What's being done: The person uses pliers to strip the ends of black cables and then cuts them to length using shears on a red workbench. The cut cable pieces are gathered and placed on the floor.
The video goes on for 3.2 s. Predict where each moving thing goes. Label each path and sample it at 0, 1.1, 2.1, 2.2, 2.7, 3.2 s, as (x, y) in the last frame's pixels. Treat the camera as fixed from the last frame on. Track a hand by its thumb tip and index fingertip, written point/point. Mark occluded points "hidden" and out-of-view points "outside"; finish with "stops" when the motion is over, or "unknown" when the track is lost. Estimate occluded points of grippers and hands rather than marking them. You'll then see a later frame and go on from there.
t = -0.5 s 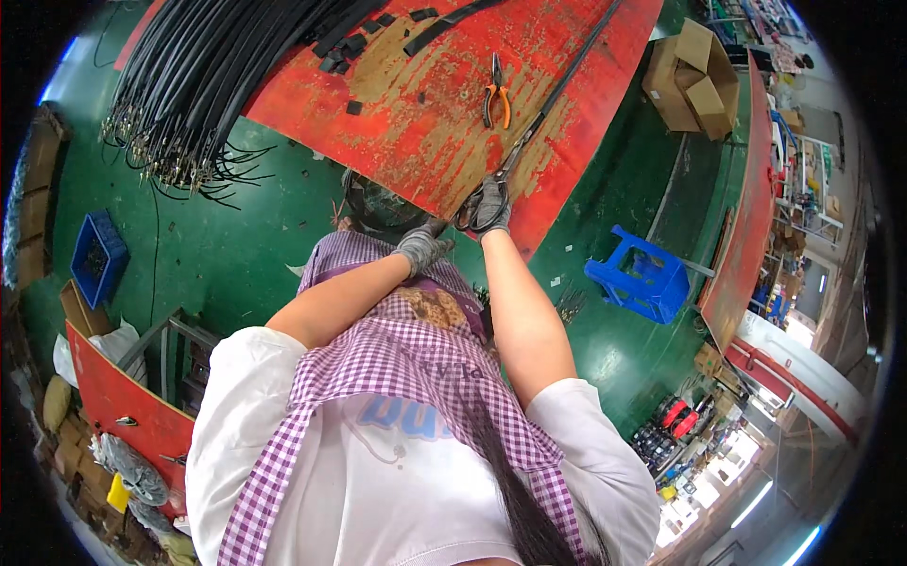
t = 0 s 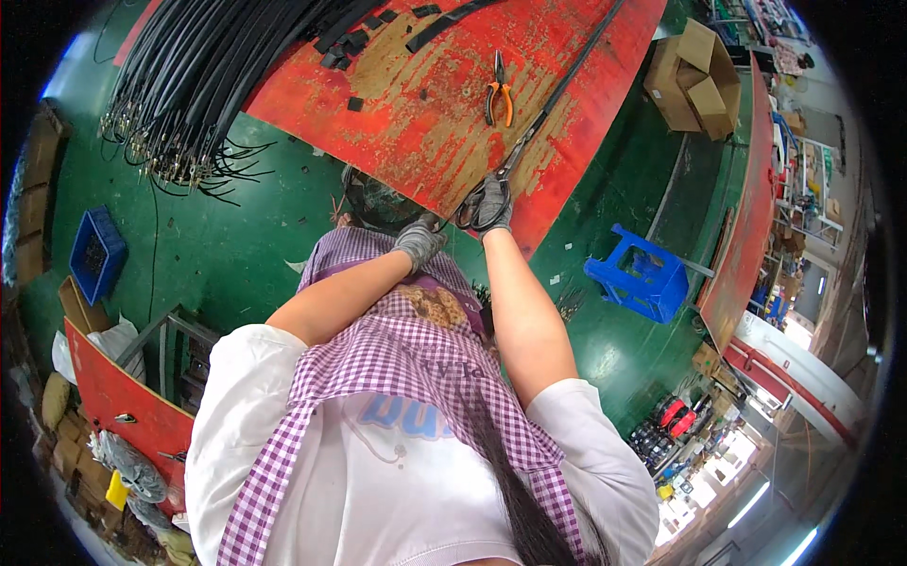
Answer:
large black shears: (483, 197) (482, 198) (472, 253) (469, 247) (418, 130) (408, 106)
black sleeved cable with metal fitting: (550, 103) (543, 113) (542, 106) (543, 105) (559, 96) (587, 78)
left hand: (443, 234)/(439, 222) (443, 247)/(449, 244) (441, 225)/(445, 228) (439, 223)/(443, 228) (436, 254)/(433, 245) (538, 111)/(529, 95)
right hand: (491, 174)/(485, 185) (490, 175)/(484, 186) (479, 245)/(471, 252) (472, 244)/(466, 252) (416, 151)/(431, 137) (487, 267)/(483, 250)

